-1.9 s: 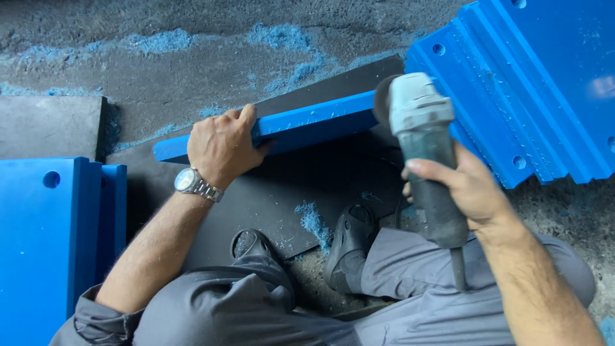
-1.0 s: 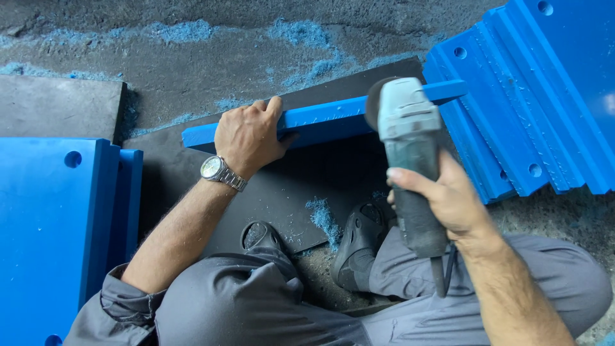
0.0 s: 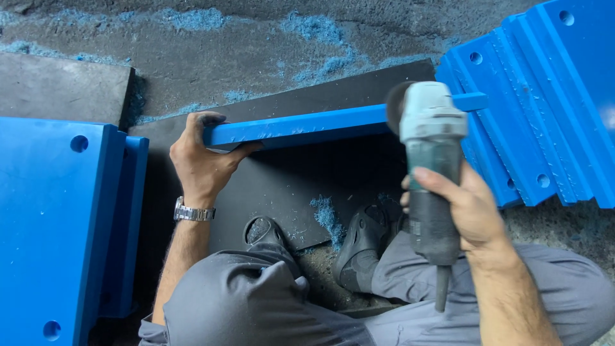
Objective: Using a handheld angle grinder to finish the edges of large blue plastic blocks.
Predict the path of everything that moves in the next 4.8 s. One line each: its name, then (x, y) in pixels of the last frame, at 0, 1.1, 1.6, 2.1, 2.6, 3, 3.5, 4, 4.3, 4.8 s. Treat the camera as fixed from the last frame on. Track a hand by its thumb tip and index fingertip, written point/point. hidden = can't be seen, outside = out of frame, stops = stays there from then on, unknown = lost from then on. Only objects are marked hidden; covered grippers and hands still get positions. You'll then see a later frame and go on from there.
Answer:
corded angle grinder: (432, 165) (440, 192) (541, 184) (373, 182) (390, 187) (316, 187) (272, 184) (269, 185) (293, 186) (301, 189)
blue plastic block: (341, 123) (359, 134) (355, 133) (329, 131) (343, 132) (359, 135) (353, 133) (344, 134) stops
left hand: (257, 142)/(222, 119) (277, 156)/(248, 132) (274, 155)/(247, 134) (270, 148)/(240, 128) (266, 150)/(237, 129) (262, 151)/(236, 131) stops
right hand: (419, 178)/(417, 160) (446, 199)/(431, 184) (541, 185)/(519, 173) (362, 204)/(372, 176) (374, 200)/(379, 174) (303, 209)/(313, 183) (263, 207)/(279, 177) (256, 204)/(273, 174) (273, 206)/(288, 178) (292, 206)/(299, 183)

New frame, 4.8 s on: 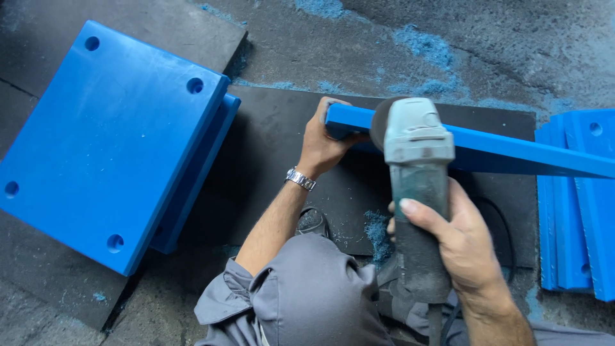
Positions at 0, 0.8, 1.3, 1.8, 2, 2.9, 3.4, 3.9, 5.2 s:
corded angle grinder: (418, 189) outside outside outside outside outside (611, 236) (525, 218) (428, 200)
blue plastic block: (471, 150) (507, 96) (444, 82) (448, 83) (518, 106) (479, 135) (476, 134) (452, 128) (487, 143)
left hand: (366, 136)/(348, 108) (458, 46)/(445, 8) (579, 106)/(608, 71) (541, 121)/(551, 76) (447, 100)/(446, 58) (411, 138)/(394, 103) (409, 135)/(394, 103) (400, 132)/(385, 101) (389, 133)/(370, 102)
right hand: (409, 204)/(411, 183) outside outside outside outside outside (604, 253)/(591, 218) (520, 232)/(518, 196) (412, 218)/(420, 185)

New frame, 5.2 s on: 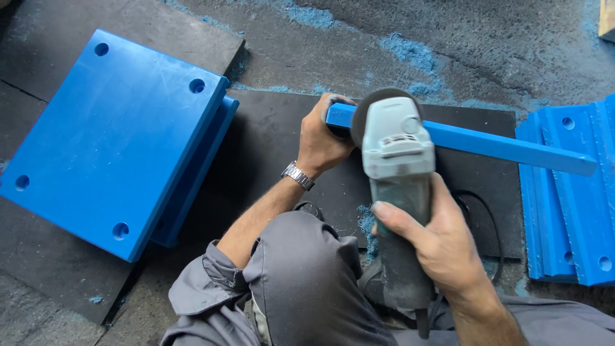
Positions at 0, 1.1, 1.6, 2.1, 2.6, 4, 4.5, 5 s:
corded angle grinder: (401, 192) (421, 207) outside (557, 232) outside hidden (578, 245) (366, 144)
blue plastic block: (459, 140) (456, 135) (444, 132) (437, 133) (446, 88) (447, 98) (449, 106) (449, 107)
left hand: (370, 133)/(350, 104) (368, 128)/(353, 103) (377, 134)/(356, 104) (371, 136)/(356, 107) (370, 79)/(356, 53) (404, 107)/(403, 77) (357, 104)/(335, 76) (351, 102)/(330, 77)
right hand: (384, 208)/(396, 179) (424, 210)/(407, 195) outside (571, 241)/(542, 209) outside unknown

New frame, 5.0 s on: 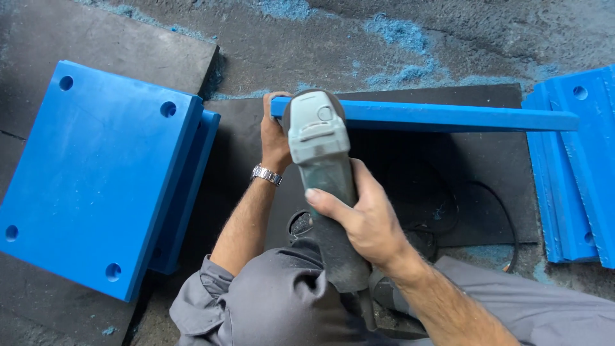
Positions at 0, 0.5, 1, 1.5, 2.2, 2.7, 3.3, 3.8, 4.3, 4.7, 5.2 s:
corded angle grinder: (329, 185) (457, 194) (347, 175) (508, 186) (501, 184) outside outside outside outside outside outside
blue plastic block: (423, 117) (410, 114) (417, 112) (411, 112) (395, 108) (414, 82) (387, 87) (423, 90) (405, 116) (408, 124) (411, 120)
left hand: (318, 121)/(291, 98) (314, 117)/(289, 95) (315, 119)/(284, 95) (313, 122)/(286, 97) (304, 118)/(277, 94) (338, 75)/(308, 48) (513, 84)/(563, 50) (338, 82)/(316, 42) (333, 128)/(297, 101) (337, 141)/(304, 109) (339, 138)/(305, 102)
right hand: (317, 196)/(326, 174) (456, 187)/(436, 180) (343, 174)/(344, 165) (523, 173)/(486, 172) (511, 182)/(485, 169) outside outside outside outside outside outside/(611, 180)

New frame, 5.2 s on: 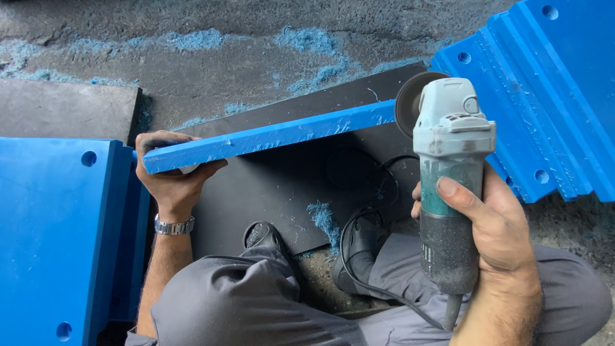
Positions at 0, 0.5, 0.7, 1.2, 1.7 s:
corded angle grinder: (450, 176) (384, 188) (421, 181) (408, 186) (331, 199)
blue plastic block: (288, 133) (283, 133) (281, 133) (281, 132) (271, 139)
right hand: (446, 181)/(439, 151) (380, 196)/(379, 169) (406, 192)/(400, 167) (395, 199)/(391, 171) (325, 213)/(331, 180)

